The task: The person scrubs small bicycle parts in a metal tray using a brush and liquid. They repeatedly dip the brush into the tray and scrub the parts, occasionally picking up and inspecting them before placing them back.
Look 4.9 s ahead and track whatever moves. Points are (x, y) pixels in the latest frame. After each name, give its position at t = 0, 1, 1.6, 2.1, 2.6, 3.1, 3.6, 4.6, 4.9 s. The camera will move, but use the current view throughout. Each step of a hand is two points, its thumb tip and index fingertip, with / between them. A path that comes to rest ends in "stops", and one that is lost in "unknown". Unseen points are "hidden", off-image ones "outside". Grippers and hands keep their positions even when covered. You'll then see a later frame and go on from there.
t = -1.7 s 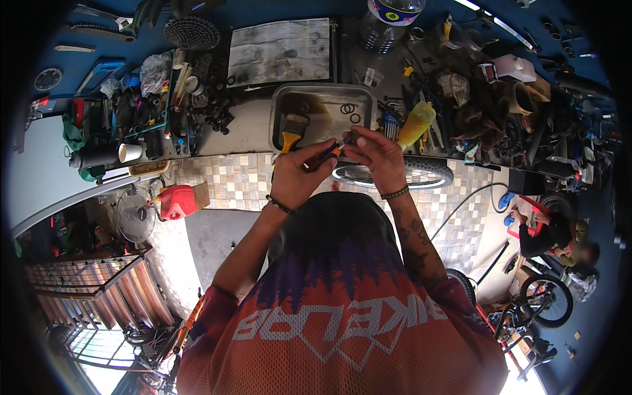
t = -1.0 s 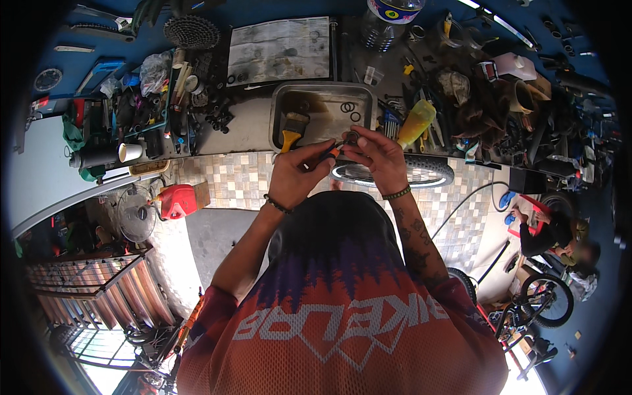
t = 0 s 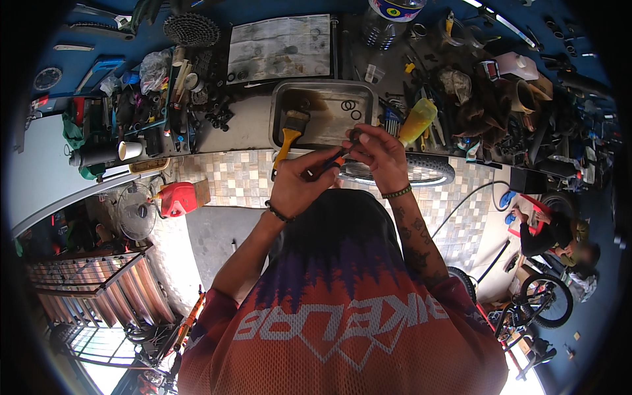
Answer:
yellow-handled paintbrush: (290, 134) (290, 134) (290, 134) (290, 134) (290, 134) (283, 118) (301, 115) stops
orange and black utility knife: (327, 164) (336, 141) (252, 120) (243, 128) stops
small round metal bearing: (354, 135) (361, 125) (339, 118) hidden hidden hidden hidden hidden hidden
long screwdriver with dark handle: hidden hidden hidden hidden hidden (386, 132) (413, 137) (358, 144) (358, 147)
left hand: (333, 173)/(335, 149) (342, 148)/(338, 130) (259, 128)/(251, 115) (253, 136)/(242, 122) (292, 174)/(281, 140) (287, 120)/(283, 116) (305, 118)/(300, 113) (307, 113)/(302, 109) (310, 120)/(307, 109)
right hand: (363, 138)/(355, 126) (364, 127)/(367, 117) (340, 125)/(336, 110) (343, 116)/(344, 106) (422, 135)/(426, 139) (377, 145)/(385, 126) (402, 144)/(409, 121) (370, 170)/(363, 149) (362, 173)/(362, 151)

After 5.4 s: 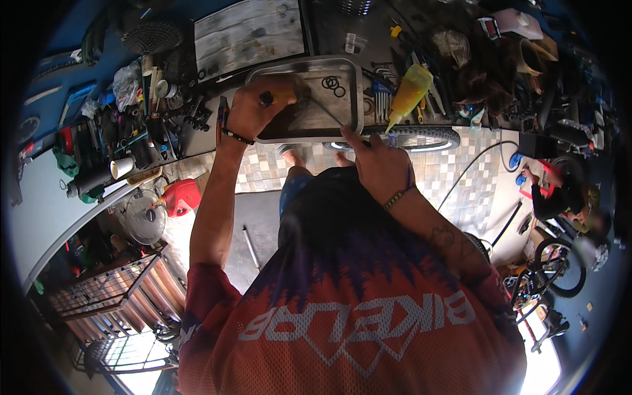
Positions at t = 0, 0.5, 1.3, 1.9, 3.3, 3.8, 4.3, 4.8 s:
yellow-handled paintbrush: (282, 96) (282, 98) (287, 111) (284, 101) (294, 97) (282, 96) (280, 92) (274, 92)
left hand: (292, 105)/(291, 90) (289, 104)/(283, 90) (295, 112)/(290, 97) (292, 107)/(292, 94) (298, 97)/(291, 90) (294, 96)/(283, 95) (296, 89)/(283, 98) (289, 94)/(276, 97)
right hand: (353, 155)/(346, 129) (352, 156)/(348, 133) (359, 157)/(348, 130) (349, 154)/(343, 130) (345, 160)/(338, 130) (345, 160)/(337, 131) (327, 158)/(337, 131) (336, 158)/(336, 131)

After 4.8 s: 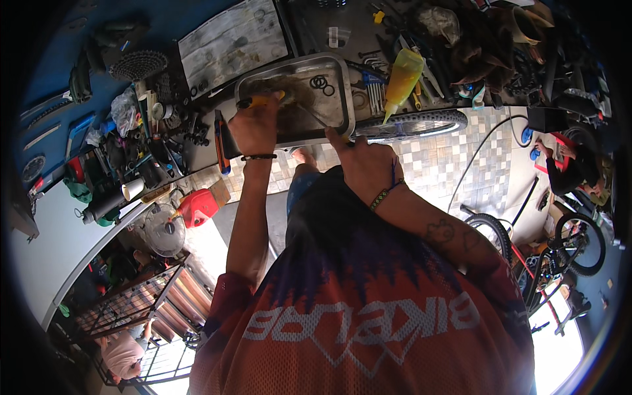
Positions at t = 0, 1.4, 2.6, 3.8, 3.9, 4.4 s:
yellow-handled paintbrush: (267, 100) (294, 99) (269, 106) (274, 105) (271, 105) (291, 106)
long screwdriver with dark handle: (329, 127) hidden (334, 119) (343, 133) (344, 133) (341, 129)
left hand: (283, 99)/(271, 103) (307, 95)/(304, 101) (280, 103)/(272, 109) (287, 104)/(284, 107) (284, 102)/(283, 103) (294, 107)/(292, 96)
right hand: (337, 158)/(334, 130) (374, 138)/(351, 114) (358, 145)/(343, 121) (364, 162)/(349, 136) (366, 163)/(349, 137) (349, 156)/(342, 133)

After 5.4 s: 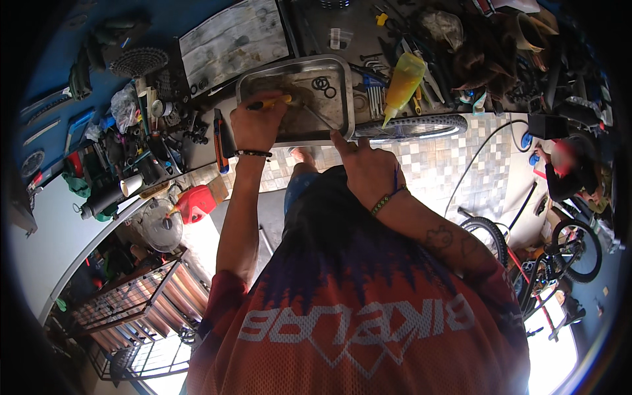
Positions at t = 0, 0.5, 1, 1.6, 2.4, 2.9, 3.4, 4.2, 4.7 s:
yellow-handled paintbrush: (275, 102) (281, 116) (274, 104) (281, 102) (268, 97) (271, 103) (266, 101) (278, 98) (279, 98)
left hand: (285, 103)/(284, 94) (287, 116)/(289, 105) (290, 104)/(293, 98) (294, 108)/(284, 108) (285, 100)/(273, 101) (286, 107)/(275, 113) (280, 103)/(280, 109) (294, 102)/(285, 92) (297, 103)/(287, 88)
right hand: (354, 164)/(337, 132) (350, 158)/(340, 131) (354, 159)/(339, 129) (353, 160)/(340, 131) (348, 155)/(338, 130) (365, 158)/(348, 132) (356, 155)/(341, 129) (355, 153)/(341, 126) (362, 160)/(348, 132)

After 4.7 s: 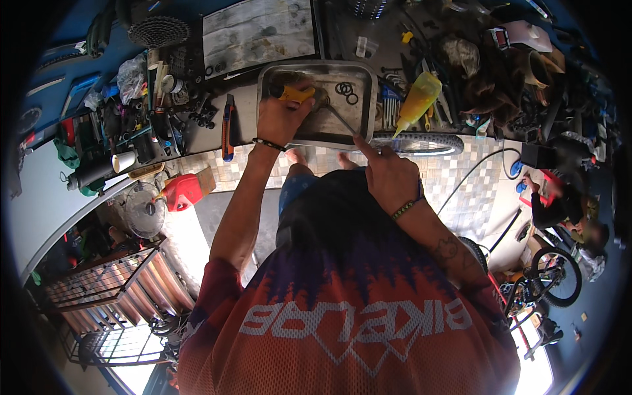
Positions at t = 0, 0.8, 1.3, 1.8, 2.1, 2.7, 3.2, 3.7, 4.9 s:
yellow-handled paintbrush: (296, 94) (289, 103) (288, 95) (298, 93) (300, 97) (295, 98) (300, 99) (292, 95) (274, 93)
long screwdriver with dark handle: (354, 134) (352, 132) (352, 132) (349, 132) (347, 132) (346, 133) (346, 134) (346, 134) (369, 129)
left hand: (313, 101)/(305, 86) (310, 105)/(298, 96) (311, 99)/(299, 93) (318, 88)/(304, 93) (322, 92)/(311, 94) (316, 99)/(312, 90) (314, 108)/(313, 98) (304, 101)/(302, 90) (295, 96)/(287, 90)
right hand: (369, 166)/(360, 137) (357, 158)/(354, 137) (365, 166)/(352, 135) (338, 163)/(354, 137) (361, 168)/(349, 135) (360, 168)/(348, 135) (360, 169)/(348, 136) (356, 167)/(350, 136) (384, 161)/(373, 133)

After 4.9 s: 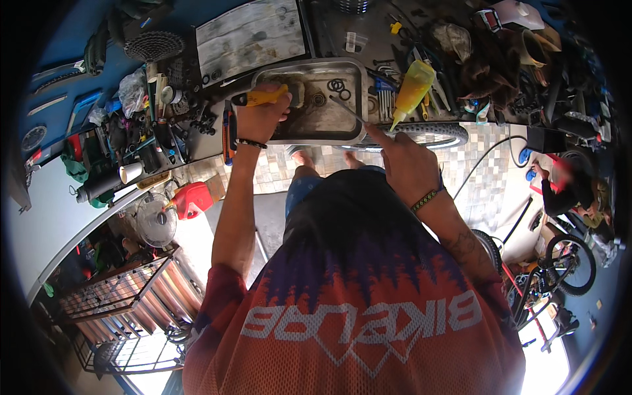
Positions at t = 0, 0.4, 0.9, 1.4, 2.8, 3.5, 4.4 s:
yellow-handled paintbrush: (270, 96) (295, 104) (294, 105) (296, 100) (304, 104) (299, 103) (277, 97)
long screwdriver with dark handle: (364, 122) (354, 134) (352, 135) (348, 135) (345, 134) (345, 134) (347, 128)
left hand: (291, 97)/(283, 91) (309, 107)/(299, 98) (312, 108)/(304, 97) (319, 97)/(302, 95) (312, 112)/(312, 98) (314, 111)/(312, 100) (296, 101)/(293, 93)
right hand: (382, 154)/(370, 126) (375, 169)/(358, 139) (367, 167)/(356, 137) (364, 170)/(351, 139) (364, 170)/(349, 136) (363, 169)/(348, 135) (359, 160)/(349, 130)

